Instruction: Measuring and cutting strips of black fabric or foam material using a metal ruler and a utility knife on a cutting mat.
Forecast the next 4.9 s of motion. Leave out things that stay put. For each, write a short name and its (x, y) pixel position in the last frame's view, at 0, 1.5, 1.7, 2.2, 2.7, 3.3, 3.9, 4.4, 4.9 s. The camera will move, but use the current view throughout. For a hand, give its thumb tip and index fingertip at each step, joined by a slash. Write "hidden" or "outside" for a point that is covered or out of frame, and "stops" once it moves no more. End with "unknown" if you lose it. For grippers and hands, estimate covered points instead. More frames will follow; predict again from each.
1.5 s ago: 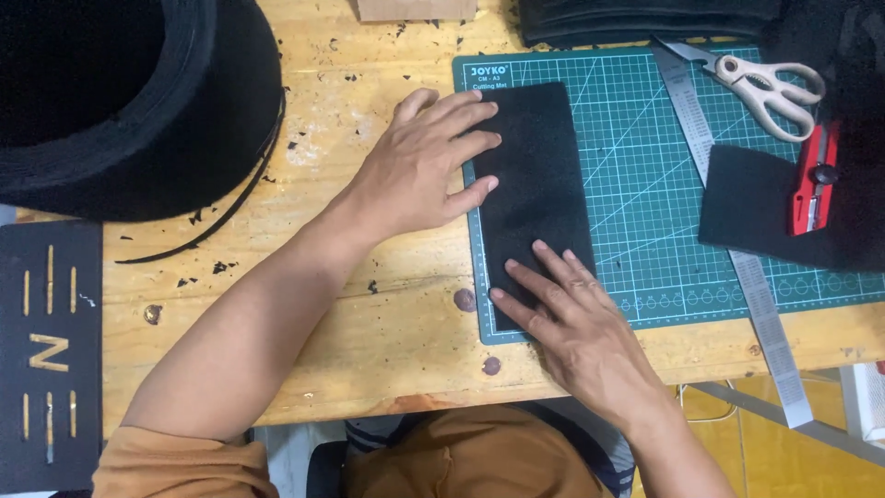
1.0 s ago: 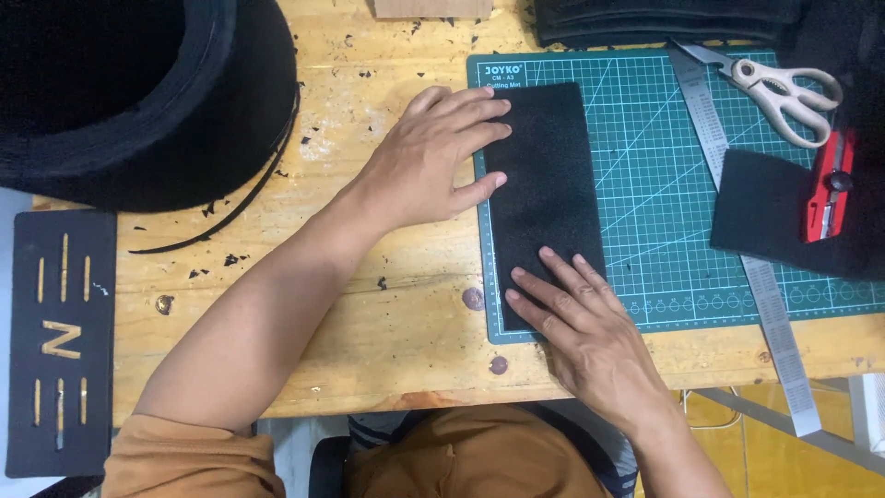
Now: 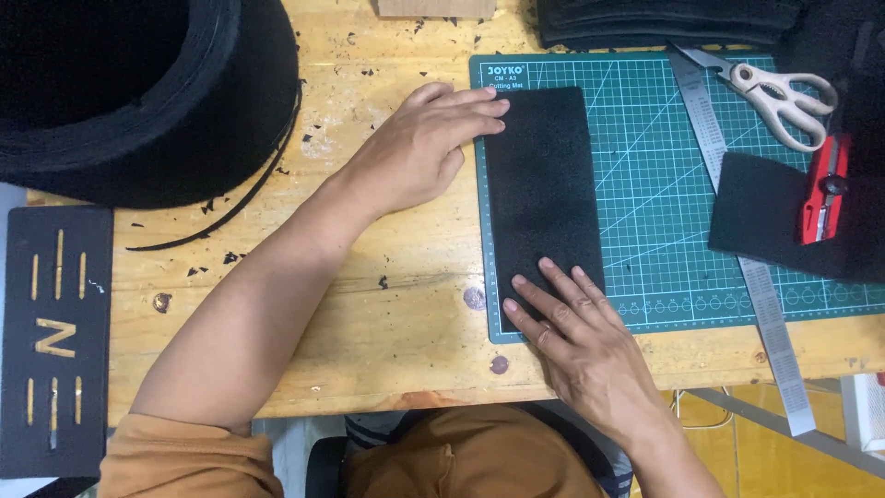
left hand: (454, 142)/(505, 129) (511, 206)/(503, 127) stops
right hand: (531, 338)/(502, 304) (532, 340)/(502, 306) (532, 340)/(502, 307) (531, 341)/(503, 306) (549, 344)/(513, 306) (486, 380)/(518, 307) (490, 376)/(517, 307) stops

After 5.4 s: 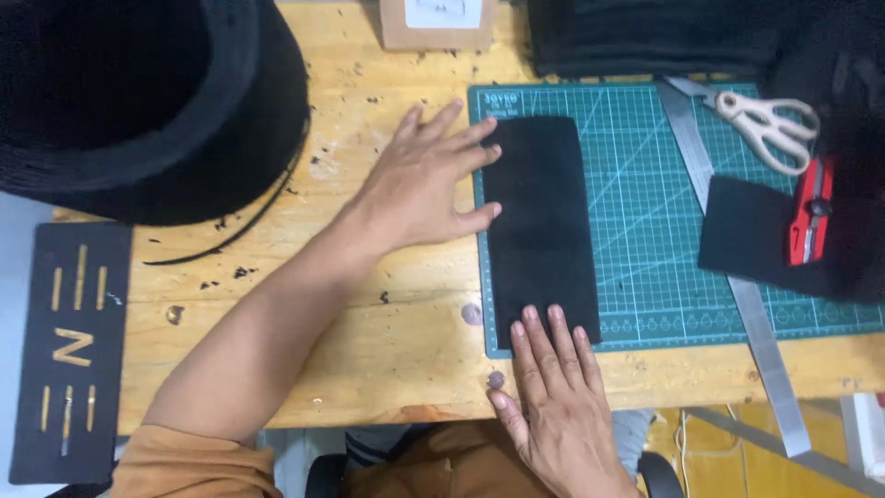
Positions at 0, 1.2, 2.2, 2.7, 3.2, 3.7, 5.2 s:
left hand: (501, 211)/(501, 151) (503, 213)/(497, 150) (508, 218)/(493, 150) (509, 218)/(534, 156) (542, 220)/(530, 157) (553, 223)/(538, 145) (559, 239)/(539, 148)
right hand: (493, 392)/(514, 326) (493, 390)/(515, 324) (491, 390)/(513, 325) (489, 390)/(513, 325) (491, 389)/(513, 324) (489, 388)/(514, 323) (754, 403)/(758, 346)

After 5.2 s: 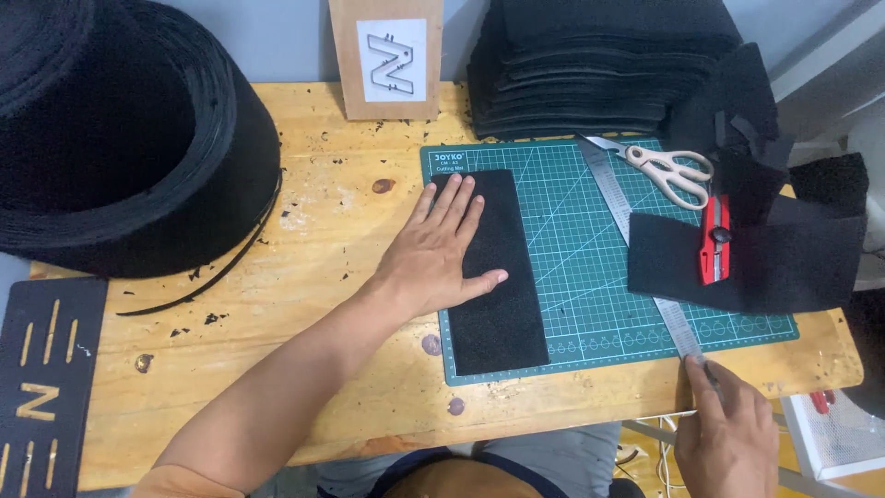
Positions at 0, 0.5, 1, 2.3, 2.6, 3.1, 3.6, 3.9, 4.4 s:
long metal ruler: (658, 286) (628, 294) (609, 296) (517, 296) (515, 294) (514, 307) stops
left hand: (505, 273)/(483, 196) (507, 272)/(485, 195) (508, 270)/(485, 196) (492, 255)/(491, 193) (507, 265)/(499, 201) stops
right hand: (697, 415)/(692, 361) (657, 440)/(662, 381) (638, 451)/(647, 385) (529, 426)/(548, 369) (520, 422)/(541, 365) (547, 408)/(550, 369) (531, 394)/(528, 349) (532, 391)/(528, 347) (533, 385)/(529, 341)

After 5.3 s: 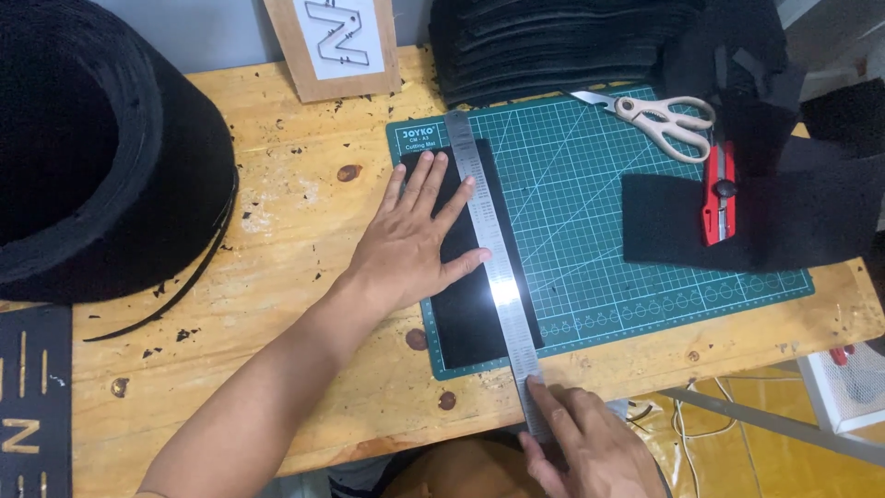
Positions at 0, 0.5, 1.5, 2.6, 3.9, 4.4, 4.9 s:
right hand: (524, 438)/(534, 378) (551, 432)/(550, 386) (524, 427)/(540, 348) (508, 355)/(499, 302) stops

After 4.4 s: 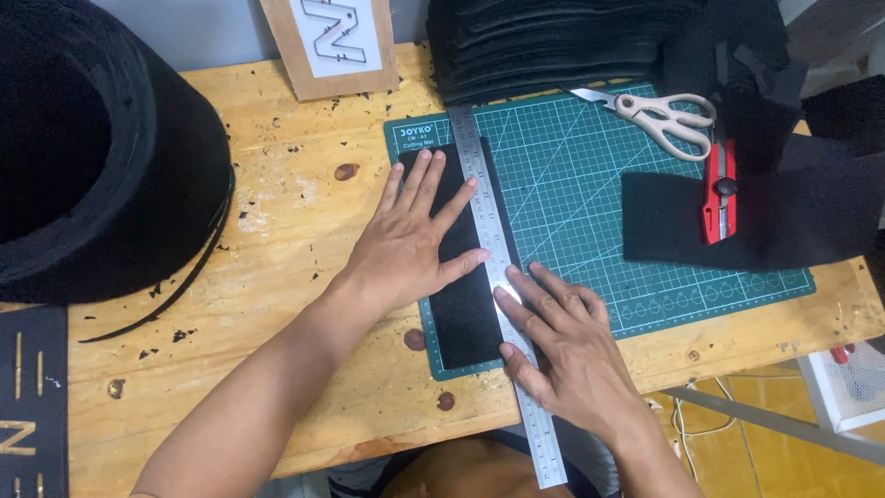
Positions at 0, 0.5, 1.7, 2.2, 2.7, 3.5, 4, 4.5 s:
right hand: (502, 348)/(493, 292) (503, 353)/(493, 298) (504, 333)/(493, 282) (493, 364)/(450, 329) (491, 367)/(445, 344) (494, 369)/(447, 346) (488, 362)/(444, 352) (495, 361)/(445, 352)

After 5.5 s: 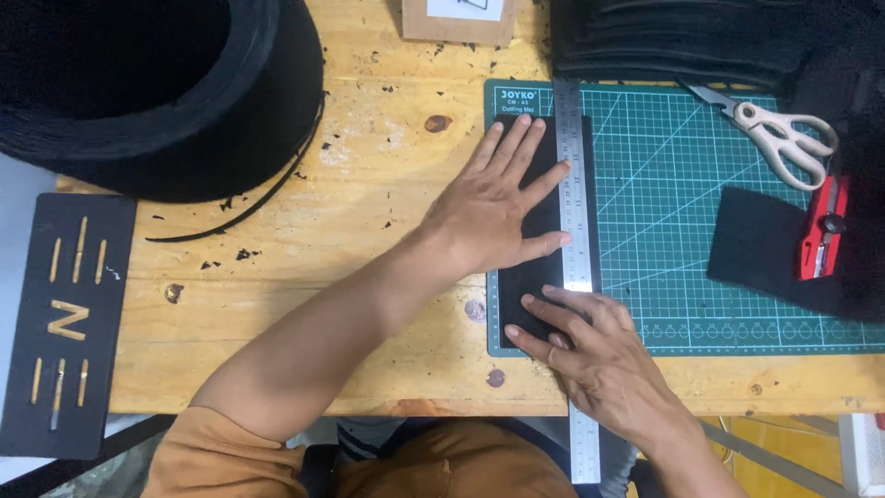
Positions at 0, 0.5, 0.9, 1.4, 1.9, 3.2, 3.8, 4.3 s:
left hand: (573, 237)/(572, 160) (570, 235)/(573, 159) (571, 236)/(572, 160) (572, 237)/(573, 160) (573, 237)/(573, 161) (593, 219)/(576, 159) (586, 208)/(572, 164) (586, 210)/(574, 159)

